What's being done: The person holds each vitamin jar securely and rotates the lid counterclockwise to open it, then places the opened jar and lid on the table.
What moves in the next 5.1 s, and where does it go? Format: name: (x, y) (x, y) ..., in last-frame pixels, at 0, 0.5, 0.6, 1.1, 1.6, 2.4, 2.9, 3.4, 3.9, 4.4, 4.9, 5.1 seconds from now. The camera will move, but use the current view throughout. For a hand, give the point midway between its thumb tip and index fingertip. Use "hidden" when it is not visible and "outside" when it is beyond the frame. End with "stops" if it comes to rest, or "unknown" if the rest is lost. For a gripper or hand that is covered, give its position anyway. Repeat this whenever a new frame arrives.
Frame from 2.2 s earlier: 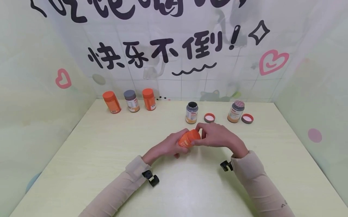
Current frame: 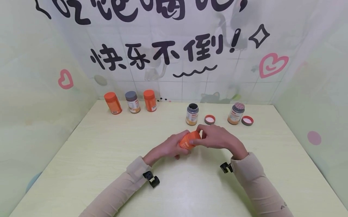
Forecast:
orange vitamin jar: (186, 142) (186, 142) (186, 142) (186, 142) (186, 142) (177, 128) (162, 118) (160, 112) stops
orange jar lid: (196, 135) (195, 137) (195, 137) (196, 137) (195, 136) (200, 132) (200, 132) (196, 134) (195, 133) (182, 125) (172, 119) (171, 119)
left hand: (187, 146) (187, 145) (187, 145) (187, 145) (186, 146) (180, 131) (162, 114) (158, 108) (159, 110) (158, 112) (154, 116) (151, 118)
right hand: (189, 140) (189, 138) (189, 138) (187, 136) (187, 138) (191, 133) (191, 133) (187, 135) (186, 133) (175, 125) (168, 118) (167, 118)

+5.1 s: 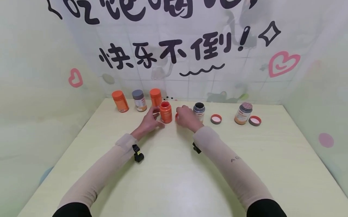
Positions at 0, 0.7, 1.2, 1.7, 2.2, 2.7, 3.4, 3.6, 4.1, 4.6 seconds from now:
orange vitamin jar: (121, 104) (121, 104) (121, 104) (121, 104) (122, 103) (121, 104) (137, 118) (143, 122) (166, 133) (184, 138)
orange jar lid: (117, 95) (117, 95) (117, 95) (117, 95) (118, 95) (118, 97) (137, 107) (144, 111) (169, 122) (190, 127)
left hand: (157, 117) (147, 119) (128, 112) (116, 106) (117, 99) (117, 101) (135, 112) (142, 115) (167, 128) (187, 134)
right hand: (173, 117) (172, 118) (174, 122) (194, 130) (203, 137) (203, 139) (202, 139) (202, 139) (200, 137) (198, 134)

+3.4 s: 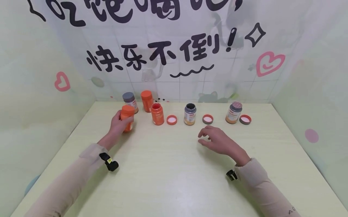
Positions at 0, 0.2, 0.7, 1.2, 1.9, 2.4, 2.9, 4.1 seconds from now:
orange vitamin jar: (127, 121) (134, 124) (157, 135) (175, 139) (190, 144) stops
orange jar lid: (128, 110) (135, 113) (160, 124) (181, 128) (196, 137) stops
left hand: (125, 115) (133, 117) (159, 130) (178, 135) (194, 143) stops

